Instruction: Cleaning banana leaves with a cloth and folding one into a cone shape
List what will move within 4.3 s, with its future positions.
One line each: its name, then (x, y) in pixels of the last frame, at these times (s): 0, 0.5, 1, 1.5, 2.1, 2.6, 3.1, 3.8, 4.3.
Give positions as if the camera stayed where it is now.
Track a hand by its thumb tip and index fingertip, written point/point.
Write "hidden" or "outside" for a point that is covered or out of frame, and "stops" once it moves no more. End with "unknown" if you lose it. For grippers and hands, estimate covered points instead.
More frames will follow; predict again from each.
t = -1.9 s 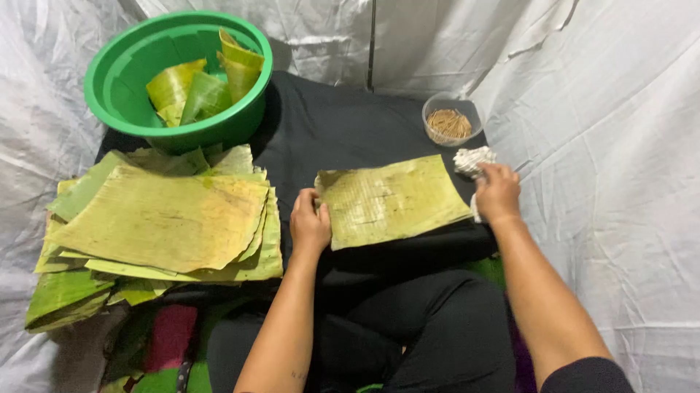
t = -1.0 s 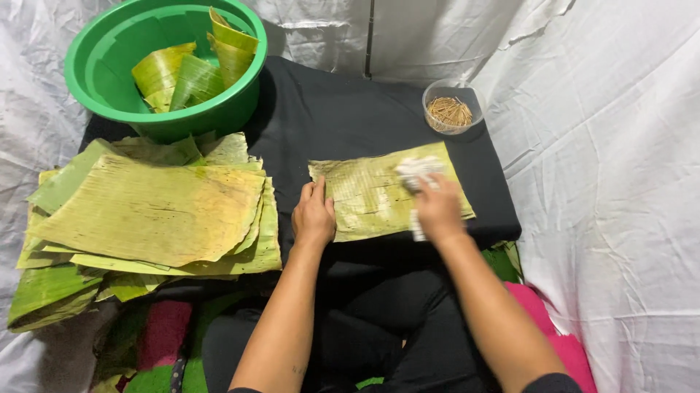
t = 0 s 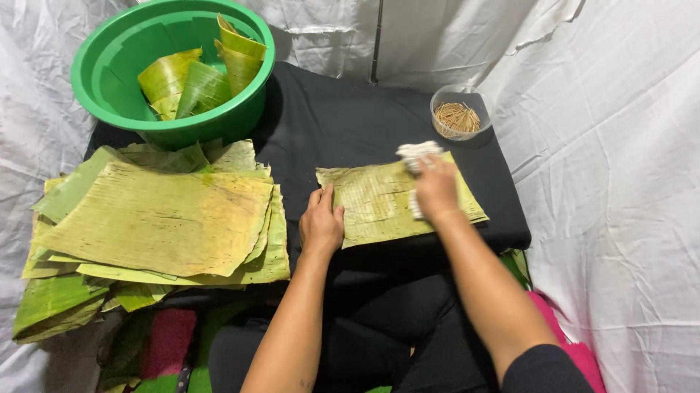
white checked cloth: (419, 166) (353, 185) (448, 186) (358, 196) (484, 174) (365, 199) (450, 145) (457, 168) (348, 209)
right hand: (424, 178)/(419, 161) (369, 207)/(353, 180) (460, 199)/(449, 188) (377, 220)/(361, 192) (504, 187)/(493, 173) (370, 214)/(366, 198) (469, 165)/(460, 142) (473, 177)/(461, 161) (344, 219)/(347, 199)

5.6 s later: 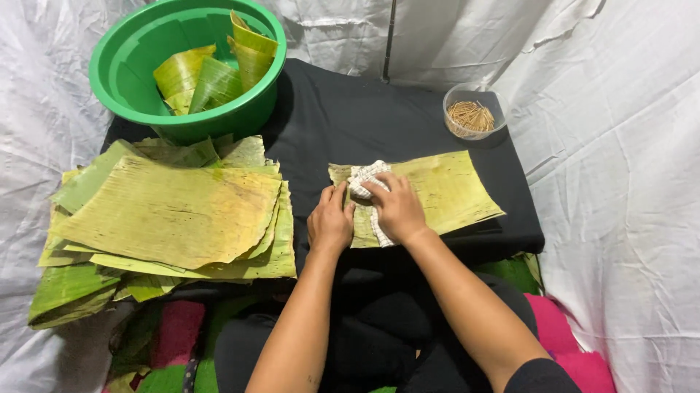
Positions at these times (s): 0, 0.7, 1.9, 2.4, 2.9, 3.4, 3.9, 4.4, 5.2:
white checked cloth: (369, 189) (388, 181) (409, 202) (459, 157) (396, 175) (441, 161) (410, 198) (446, 166) (462, 170)
right hand: (373, 198)/(363, 186) (407, 197)/(391, 173) (430, 218)/(408, 200) (479, 172)/(466, 153) (391, 184)/(399, 165) (450, 172)/(444, 149) (417, 211)/(408, 195) (466, 188)/(449, 163) (477, 177)/(463, 160)

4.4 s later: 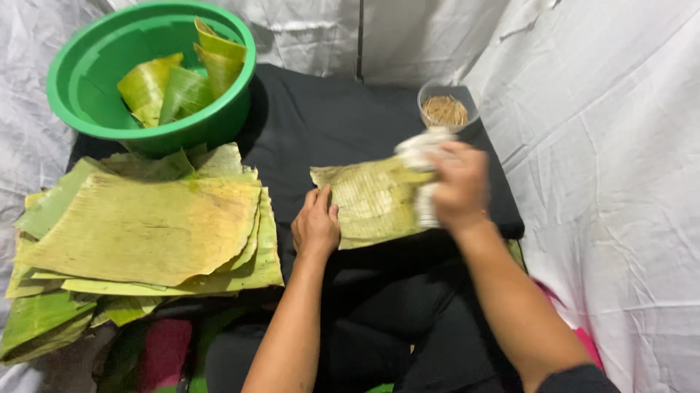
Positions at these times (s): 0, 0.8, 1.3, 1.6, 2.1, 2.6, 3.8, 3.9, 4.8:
white checked cloth: (423, 162) (439, 164) (370, 201) (446, 193) (343, 183) (441, 162) (426, 177) (403, 192) (315, 182)
left hand: (335, 207)/(330, 186) (336, 209)/(331, 186) (334, 210)/(332, 188) (336, 208)/(331, 186) (336, 207)/(331, 193) (336, 208)/(331, 187) (335, 195)/(325, 172) (364, 191)/(354, 169) (337, 192)/(338, 170)
right hand: (444, 182)/(425, 158) (454, 171)/(439, 155) (381, 216)/(364, 197) (464, 211)/(444, 192) (357, 190)/(337, 181) (453, 178)/(439, 157) (436, 175)/(433, 160) (411, 181)/(409, 172) (435, 181)/(430, 165)

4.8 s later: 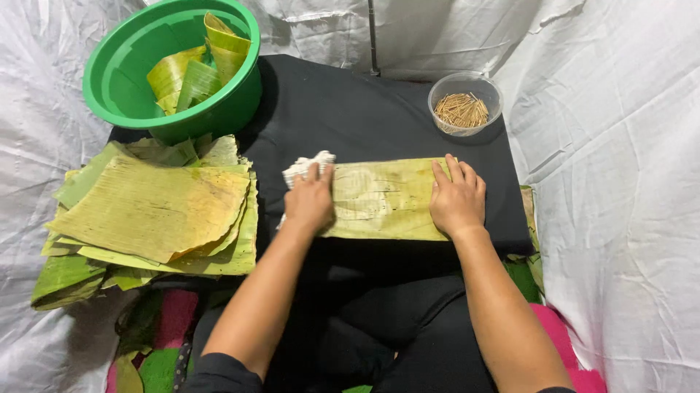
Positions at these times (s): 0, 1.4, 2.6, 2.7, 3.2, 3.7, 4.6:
white checked cloth: (304, 177) (311, 135) (415, 173) (411, 185) (313, 170) (402, 187) (385, 175)
left hand: (324, 189)/(331, 167) (304, 159)/(316, 125) (411, 187)/(433, 165) (426, 196)/(434, 180) (323, 184)/(332, 161) (414, 197)/(422, 177) (392, 190)/(404, 164)

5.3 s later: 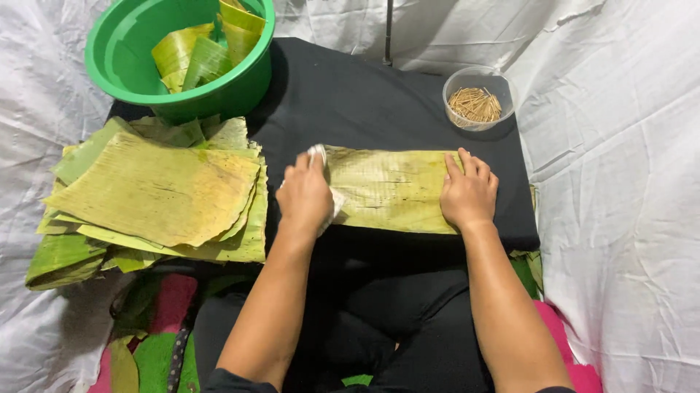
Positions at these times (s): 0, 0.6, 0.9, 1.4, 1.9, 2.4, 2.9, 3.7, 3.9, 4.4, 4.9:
white checked cloth: (320, 180) (395, 170) (322, 159) (420, 186) (318, 178) (420, 161) (330, 160) (391, 191) (330, 184) (418, 181) (343, 183)
left hand: (316, 176)/(319, 158) (410, 180)/(416, 161) (332, 165)/(338, 147) (432, 190)/(440, 172) (328, 186)/(334, 166) (425, 166)/(436, 145) (336, 165)/(343, 149) (403, 200)/(409, 180) (336, 186)/(341, 172) (419, 194)/(431, 166) (351, 190)/(352, 178)

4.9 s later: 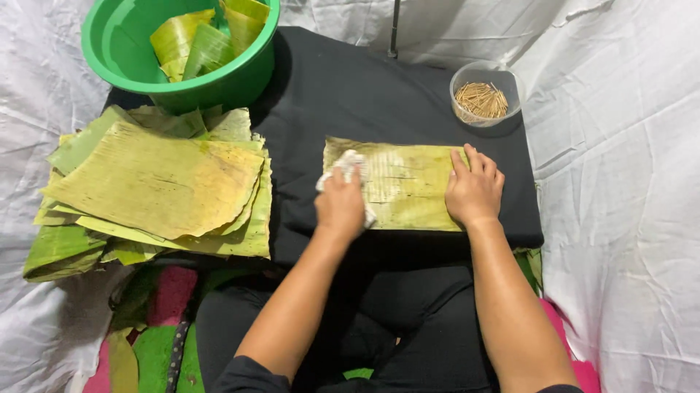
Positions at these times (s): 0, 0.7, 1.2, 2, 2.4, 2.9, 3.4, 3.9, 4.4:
white checked cloth: (347, 178) (411, 160) (312, 150) (345, 181) (386, 157) (367, 153) (348, 135) (344, 182) (312, 176)
left hand: (355, 186)/(356, 173) (429, 165)/(425, 151) (314, 149)/(313, 135) (353, 192)/(355, 176) (397, 178)/(398, 161) (377, 157)/(378, 143) (348, 148)/(353, 125) (357, 190)/(355, 173) (314, 185)/(312, 163)
right hand: (454, 175)/(454, 154) (456, 176)/(455, 155) (455, 175)/(453, 154) (453, 174)/(453, 155) (453, 176)/(453, 155) (455, 175)/(454, 156) (453, 176)/(453, 155) (454, 174)/(454, 153) (454, 175)/(476, 146)

